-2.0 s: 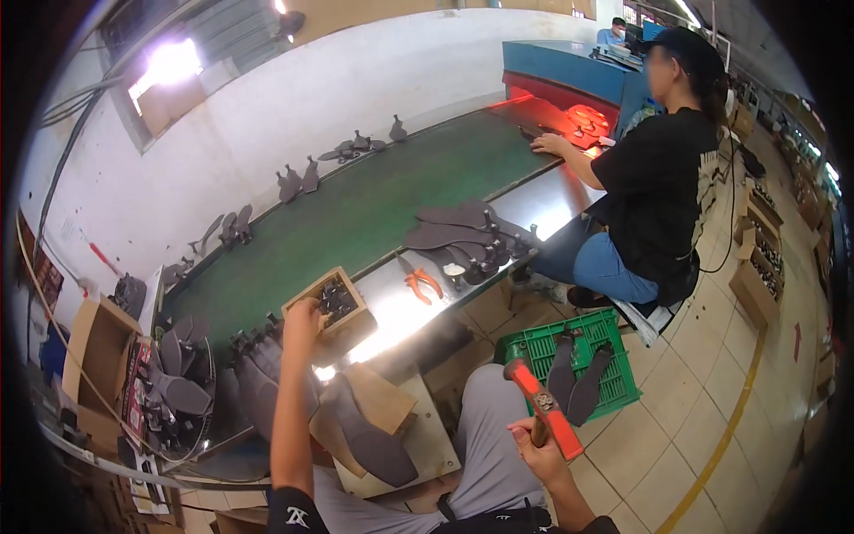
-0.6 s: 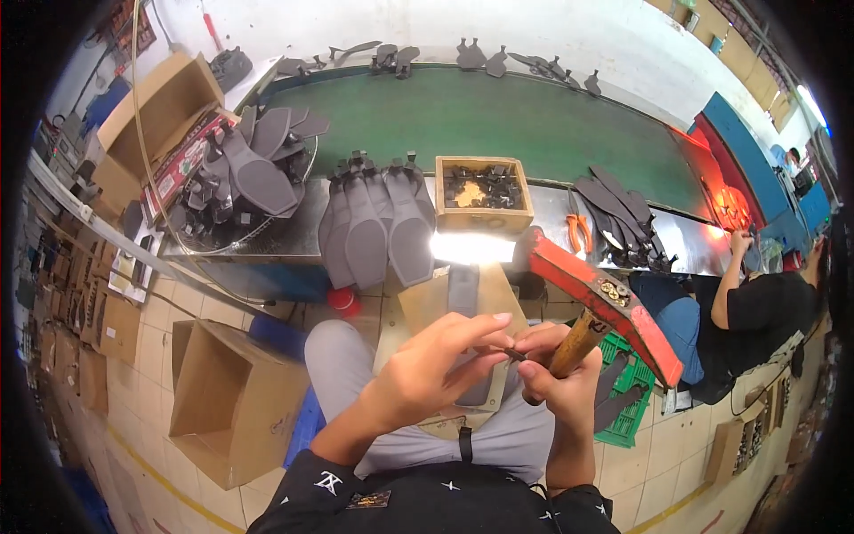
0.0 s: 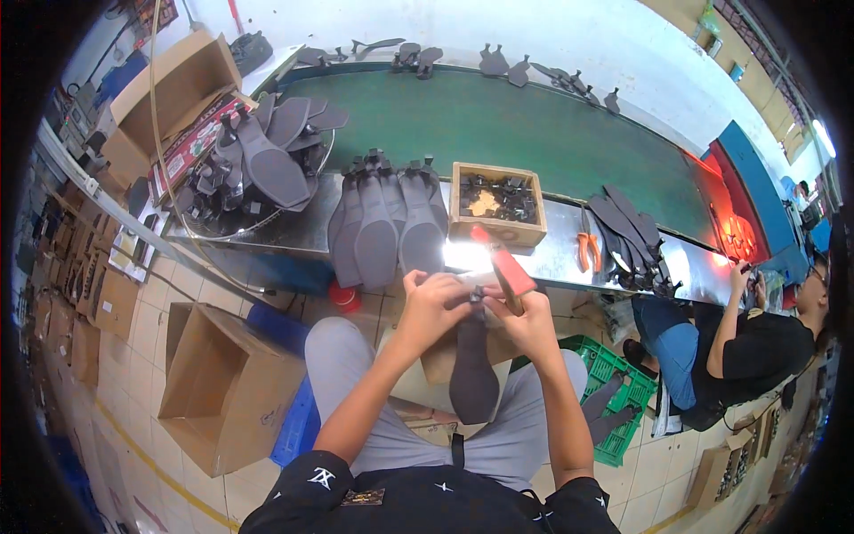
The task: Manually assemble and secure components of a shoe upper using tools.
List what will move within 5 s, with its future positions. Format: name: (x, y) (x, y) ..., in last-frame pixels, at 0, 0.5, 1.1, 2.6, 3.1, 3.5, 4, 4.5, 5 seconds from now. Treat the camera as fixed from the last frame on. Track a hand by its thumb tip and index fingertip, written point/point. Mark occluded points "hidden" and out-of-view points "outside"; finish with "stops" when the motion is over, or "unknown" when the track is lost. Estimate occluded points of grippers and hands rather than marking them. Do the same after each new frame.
red-headed hammer with wooden handle: (508, 280) (490, 289) (521, 291) (483, 342) (483, 342) (483, 342) (483, 342) (514, 358) (604, 422)
dark gray heeled shoe sole: (474, 360) (475, 364) (475, 365) (470, 482) (407, 381) (334, 242) stops
dark gray heeled shoe sole: hidden hidden hidden hidden hidden (629, 216) (622, 203) (465, 364) (478, 360)
small black heel tip: (478, 292) (477, 297) (475, 303) (488, 421) hidden hidden hidden hidden hidden
left hand: (470, 308)/(467, 292) (466, 313)/(467, 296) (475, 314)/(473, 296) (481, 447)/(489, 448) (416, 364)/(419, 339) (337, 208)/(321, 184) (546, 284)/(537, 197) (480, 303)/(478, 280) (465, 188)/(463, 185)
right hand: (488, 303)/(489, 290) (492, 309)/(488, 292) (510, 333)/(513, 314) (502, 433)/(483, 396) (580, 314)/(582, 305) (653, 237)/(668, 239) (601, 261)/(593, 229) (522, 392)/(545, 361) (584, 416)/(579, 411)

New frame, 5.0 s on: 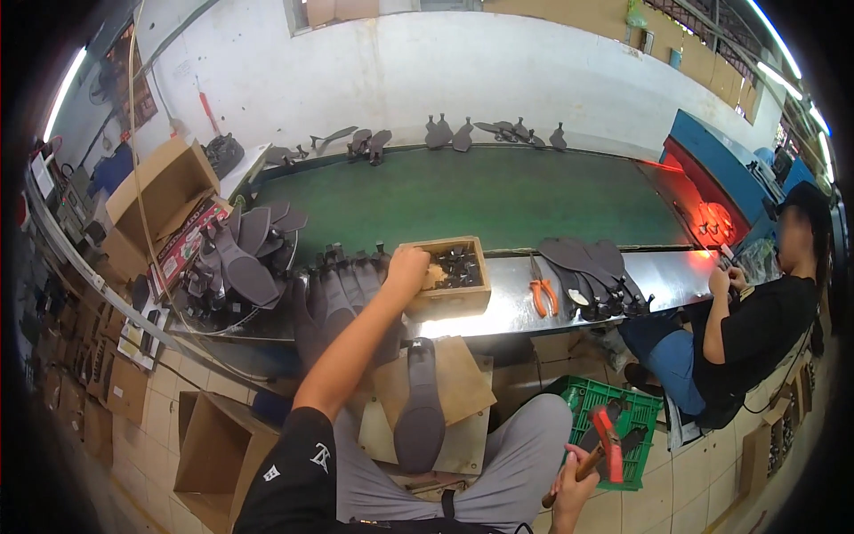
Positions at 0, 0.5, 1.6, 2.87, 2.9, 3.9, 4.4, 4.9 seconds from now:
red-headed hammer with wooden handle: (595, 457) (551, 374) (439, 356) (556, 417) (525, 411) (452, 395) stops
dark gray heeled shoe sole: (420, 411) (420, 411) (440, 432) (439, 432) (442, 432) outside outside outside
small black heel tip: hidden (469, 340) hidden (432, 368) (432, 368) outside outside outside
left hand: (423, 264)/(421, 263) (460, 343)/(461, 342) (430, 378)/(429, 362) (435, 391)/(412, 334) (436, 391)/(417, 335) outside outside outside
right hand: (571, 455)/(566, 451) (508, 378)/(509, 357) (440, 372)/(436, 358) (487, 426)/(495, 406) (494, 432)/(503, 412) outside/(438, 530) outside outside/(445, 529)

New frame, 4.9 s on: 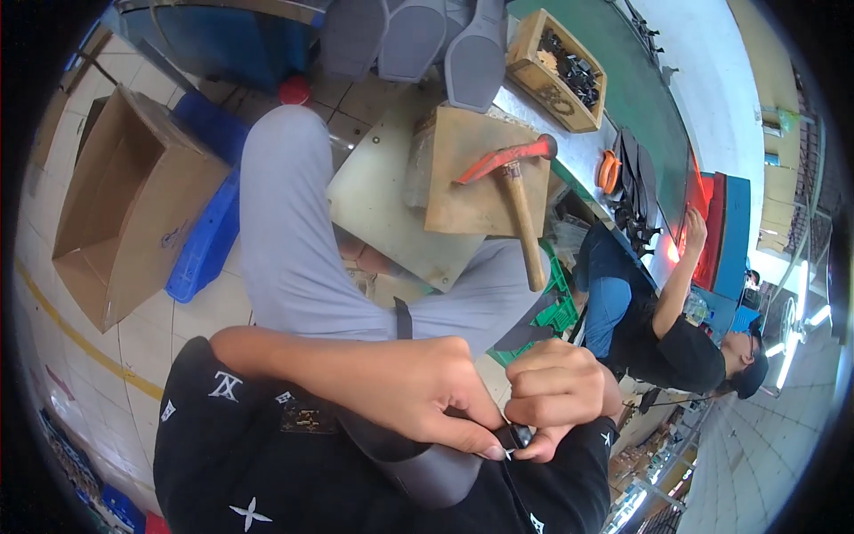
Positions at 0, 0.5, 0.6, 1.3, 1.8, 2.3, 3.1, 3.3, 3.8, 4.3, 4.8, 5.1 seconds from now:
orange-handled pliers: (610, 167) (603, 160) (612, 160) (545, 336) (548, 338) (556, 337) (550, 343) (549, 343) (547, 337) (596, 154) (607, 164) (607, 164)
dark gray heeled shoe sole: (430, 473) (443, 387) (443, 385) (423, 404) (430, 401) (428, 404) (423, 406) (422, 405) (410, 392) (349, 14) hidden hidden
dark gray heeled shoe sole: hidden hidden hidden hidden hidden hidden hidden hidden hidden (647, 177) (700, 215) (651, 193)
small black heel tip: (519, 435) (517, 296) (518, 295) (502, 317) (498, 307) (497, 307) (492, 307) (490, 306) (479, 298) hidden hidden hidden
left hand: (480, 461)/(478, 449) (520, 337)/(498, 327) (529, 335)/(500, 332) (517, 349)/(494, 349) (502, 341)/(485, 336) (500, 344)/(485, 336) (498, 344)/(469, 340) (497, 341)/(465, 337) (485, 332)/(475, 322) outside (508, 35)/outside (623, 233)/(679, 143)
right hand: (509, 457)/(511, 410) (590, 154)/(606, 166) (613, 159)/(607, 169) (566, 378)/(551, 358) (570, 384)/(555, 358) (579, 387)/(556, 363) (563, 385)/(558, 366) (561, 385)/(557, 367) (556, 381)/(552, 361) (575, 155)/(583, 156) (693, 217)/(701, 223) (625, 286)/(691, 208)

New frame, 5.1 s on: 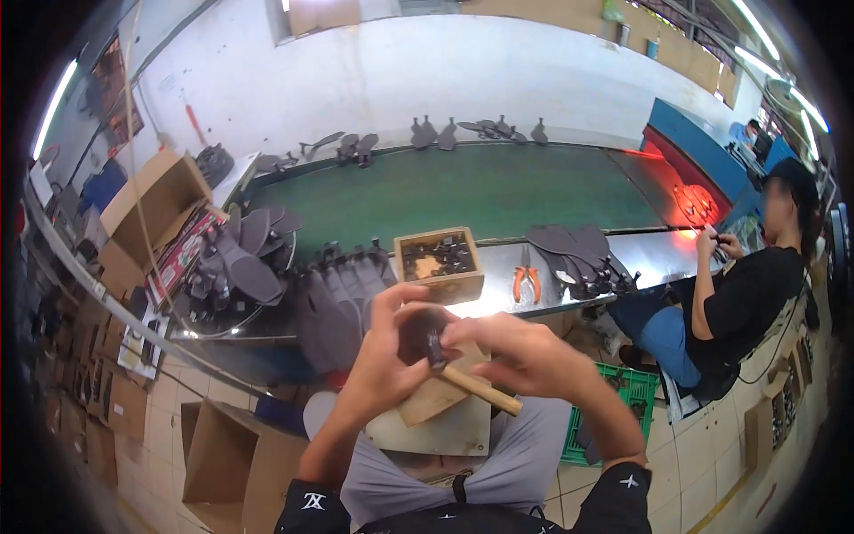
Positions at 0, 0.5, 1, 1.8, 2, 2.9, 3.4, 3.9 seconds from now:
red-headed hammer with wooden handle: (462, 380) (567, 422) (572, 425) (525, 368) (480, 323) (467, 348) (505, 380) (492, 362)
dark gray heeled shoe sole: (422, 335) (423, 398) (425, 396) (425, 396) (430, 401) (443, 419) stops
small black heel tip: hidden hidden hidden (466, 377) (448, 339) (436, 355) (440, 355) (438, 366)
left hand: (452, 358)/(424, 287) (434, 318)/(421, 298) (441, 252)/(449, 247) (433, 348)/(402, 307) (429, 348)/(425, 330) (436, 367)/(434, 351) (445, 376)/(414, 322) (434, 378)/(436, 364)
right hand: (475, 384)/(455, 310) (558, 452)/(563, 438) (547, 426)/(541, 426) (470, 392)/(472, 377) (455, 349)/(455, 336) (469, 378)/(471, 358) (492, 401)/(498, 370) (490, 390)/(488, 375)

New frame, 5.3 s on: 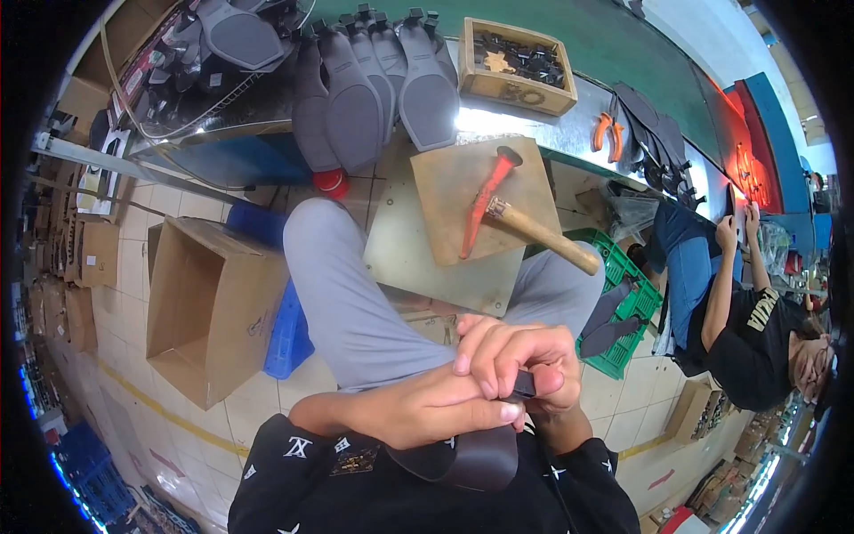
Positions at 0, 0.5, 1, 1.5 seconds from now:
dark gray heeled shoe sole: (467, 457) (394, 311) (362, 105) (362, 105)
dark gray heeled shoe sole: hidden (694, 125) (686, 108) (512, 277)
left hand: (511, 407)/(519, 422) (394, 247)/(433, 230) (347, 79)/(323, 32) (523, 170)/(523, 100)
right hand: (577, 376)/(502, 390) (613, 204)/(613, 180) (713, 131)/(719, 125) (535, 237)/(609, 148)

